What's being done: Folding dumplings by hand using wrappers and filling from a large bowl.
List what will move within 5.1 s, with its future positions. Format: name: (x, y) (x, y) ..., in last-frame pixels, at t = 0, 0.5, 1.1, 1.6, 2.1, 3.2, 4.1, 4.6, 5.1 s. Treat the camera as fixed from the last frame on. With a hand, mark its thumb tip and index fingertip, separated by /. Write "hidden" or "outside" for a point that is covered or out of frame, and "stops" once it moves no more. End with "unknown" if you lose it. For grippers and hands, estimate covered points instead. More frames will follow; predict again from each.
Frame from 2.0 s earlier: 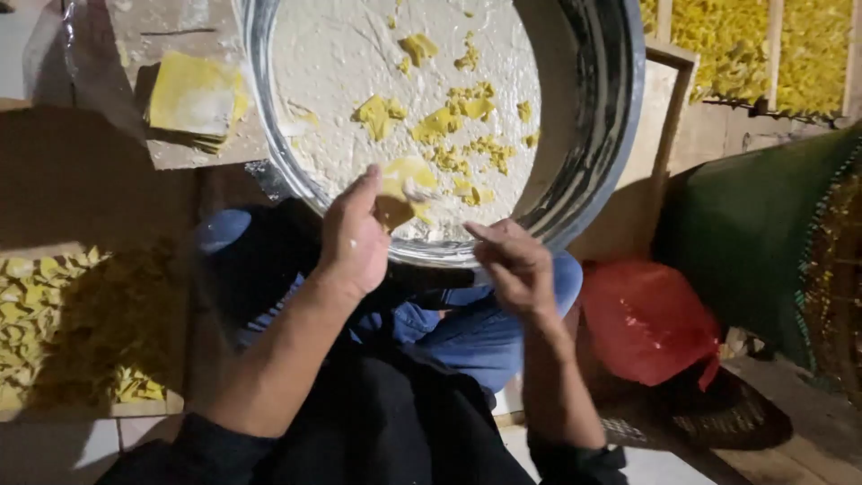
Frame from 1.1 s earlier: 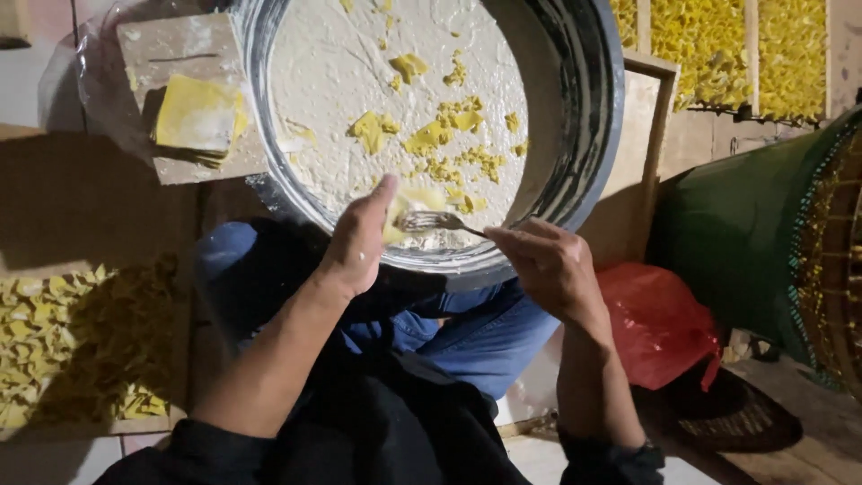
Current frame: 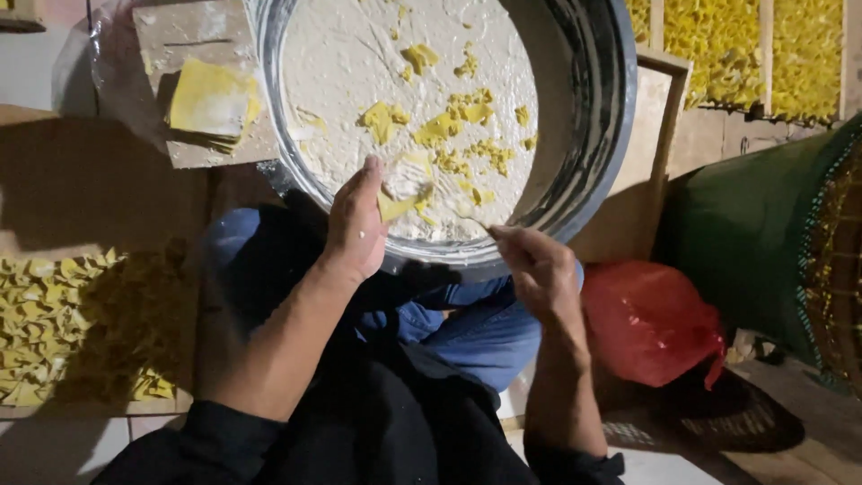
metal fork: (478, 224) (463, 222) (499, 214) (508, 191) (492, 209) (461, 185) (479, 177) (474, 173) (546, 143)
yellow dumpling wrapper: (405, 185) (407, 179) (421, 211) (441, 218) (439, 234) hidden hidden hidden hidden
yellow dumpling wrapper: (211, 98) (211, 98) (211, 98) (211, 98) (211, 98) (211, 98) (228, 89) (183, 73) (407, 118)
left hand: (377, 144)/(405, 168) (379, 156)/(393, 163) (386, 183)/(405, 192) (430, 234)/(424, 209) (433, 233)/(431, 231) (131, 225)/(150, 239) (230, 114)/(216, 118) (153, 53)/(141, 62) (396, 138)/(403, 83)
right hand: (498, 242)/(488, 228) (492, 248)/(484, 238) (456, 236)/(470, 210) (468, 227)/(484, 195) (443, 237)/(478, 240) (447, 227)/(462, 199) (475, 218)/(468, 202) (469, 211)/(461, 204) (532, 183)/(538, 161)

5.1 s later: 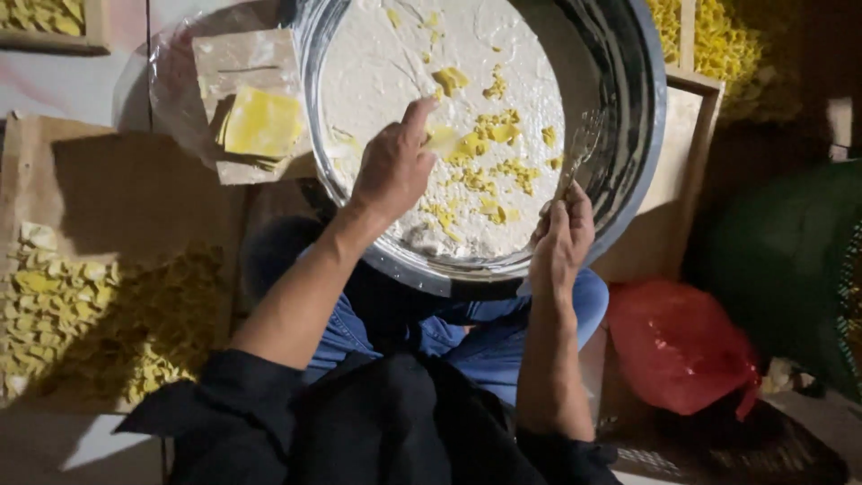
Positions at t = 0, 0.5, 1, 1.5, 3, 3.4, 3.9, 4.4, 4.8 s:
metal fork: (575, 164) (492, 243) (490, 240) (472, 231) (470, 238) (485, 219) (471, 230) (460, 238) (479, 234)
yellow dumpling wrapper: (439, 140) (423, 170) (409, 185) (407, 195) (435, 193) (425, 192) (422, 193) (439, 196) (422, 188)
left hand: (428, 159)/(437, 108) (426, 164)/(424, 159) (396, 166)/(404, 170) (384, 173)/(400, 173) (406, 179)/(421, 178) (392, 175)/(406, 170) (384, 179)/(408, 174) (413, 169)/(431, 158) (394, 169)/(412, 173)
right hand: (561, 203)/(567, 182) (520, 250)/(502, 250) (524, 252)/(510, 260) (505, 260)/(493, 245) (485, 256)/(474, 241) (507, 248)/(500, 242) (492, 257)/(494, 248) (480, 268)/(469, 262) (507, 263)/(498, 249)

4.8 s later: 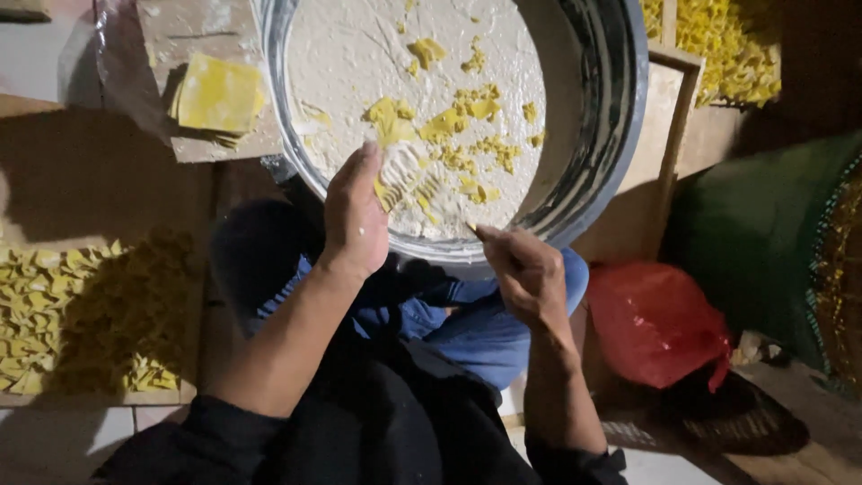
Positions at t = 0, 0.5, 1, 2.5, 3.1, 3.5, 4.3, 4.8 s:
metal fork: (458, 216) (522, 205) (538, 185) (448, 178) (429, 185) (428, 183) (438, 181) (442, 230)
yellow dumpling wrapper: (397, 167) (425, 194) (463, 217) (93, 214) hidden hidden hidden hidden
yellow dumpling wrapper: (220, 94) (220, 94) (220, 94) (220, 94) (220, 94) (220, 94) (143, 57) (300, 128)
left hand: (367, 147)/(387, 151) (403, 162)/(423, 167) (457, 248)/(454, 209) (83, 222)/(76, 216) (153, 235)/(146, 231) (167, 138)/(164, 119) (98, 56)/(113, 30) (255, 106)/(290, 100)
right hand: (486, 245)/(478, 231) (476, 232)/(492, 205) (485, 224)/(502, 198) (439, 220)/(452, 186) (418, 222)/(437, 186) (418, 222)/(436, 191) (455, 220)/(445, 192) (473, 233)/(453, 232)

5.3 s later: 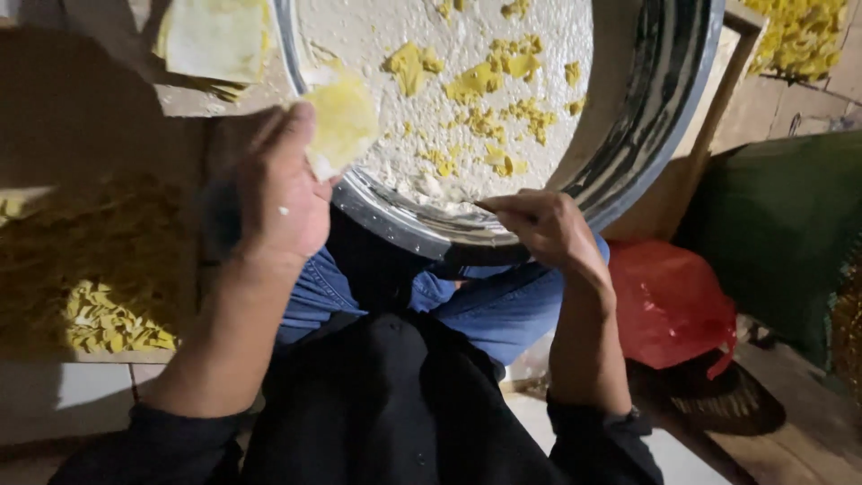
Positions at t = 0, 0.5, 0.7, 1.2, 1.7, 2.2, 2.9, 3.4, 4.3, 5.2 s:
metal fork: (469, 203) (468, 196) (459, 216) (466, 182) (476, 170) (469, 203) (461, 177) (486, 190) (502, 205) (511, 214)
yellow dumpling wrapper: (339, 124) (357, 121) (359, 131) (438, 156) (421, 134) (393, 138) (416, 150) (441, 171) (451, 198) (457, 227)
left hand: (308, 101)/(325, 100) (326, 106)/(341, 94) (327, 119)/(346, 106) (389, 137)/(420, 127) (393, 111)/(416, 108) (358, 125)/(376, 121) (375, 142)/(399, 132) (415, 138)/(433, 135) (432, 152)/(443, 175) (467, 186)/(441, 237)
right hand: (496, 221)/(483, 205) (501, 219)/(495, 206) (487, 219)/(475, 211) (479, 223)/(484, 202) (512, 200)/(503, 197) (495, 208)/(489, 219) (482, 221)/(484, 197) (523, 218)/(515, 215) (547, 224)/(538, 216) (570, 220)/(549, 216)

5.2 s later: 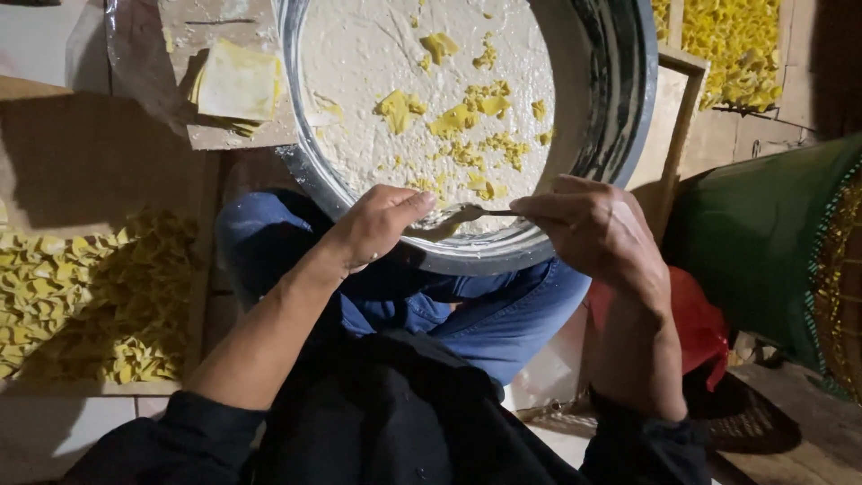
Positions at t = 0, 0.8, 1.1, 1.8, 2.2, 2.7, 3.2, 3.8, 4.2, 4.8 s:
metal fork: (482, 212) (484, 199) (511, 183) (467, 206) (463, 220) (507, 206) (551, 203) (527, 218) (510, 200) (486, 174)
yellow dumpling wrapper: (435, 222) (421, 216) (417, 198) (424, 170) (419, 173) (446, 205) (475, 213) (474, 234) (439, 235) (99, 192)
left hand: (442, 187)/(423, 235) (411, 178)/(418, 197) (403, 164)/(415, 181) (388, 158)/(406, 151) (380, 169)/(392, 160) (419, 181)/(435, 182) (460, 250)/(460, 202) (469, 232)/(463, 227) (428, 235)/(427, 236) (94, 203)/(88, 194)
right hand: (533, 213)/(515, 211) (534, 208)/(519, 206) (539, 206)/(534, 195) (495, 229)/(485, 220) (486, 237)/(479, 230) (479, 221)/(490, 205) (503, 227)/(518, 200) (477, 234)/(502, 243) (451, 236)/(477, 207) (473, 212)/(486, 191)

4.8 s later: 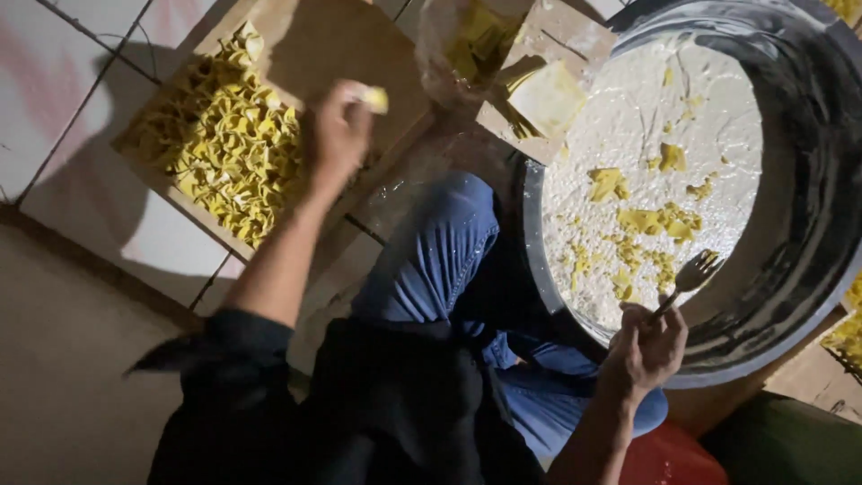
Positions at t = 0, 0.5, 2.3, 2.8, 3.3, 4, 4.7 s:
metal fork: (676, 290) (658, 287) (602, 285) (593, 283) (602, 277) (637, 285) (605, 295)
yellow dumpling wrapper: (373, 98) (333, 125) hidden hidden hidden hidden hidden
pale floured dumpling wrapper: (548, 98) (548, 98) hidden (669, 179) (626, 168) (622, 206) (624, 207)
left hand: (363, 103)/(366, 95) (325, 120)/(332, 111) (693, 140)/(714, 116) (687, 164)/(680, 149) (626, 139)/(632, 147) (616, 172)/(617, 177) (621, 181)/(618, 190)
right hand: (639, 310)/(665, 302) (623, 309)/(652, 299) (626, 304)/(609, 293) (613, 301)/(602, 316) (622, 306)/(602, 289) (638, 319)/(637, 307) (630, 321)/(617, 307)

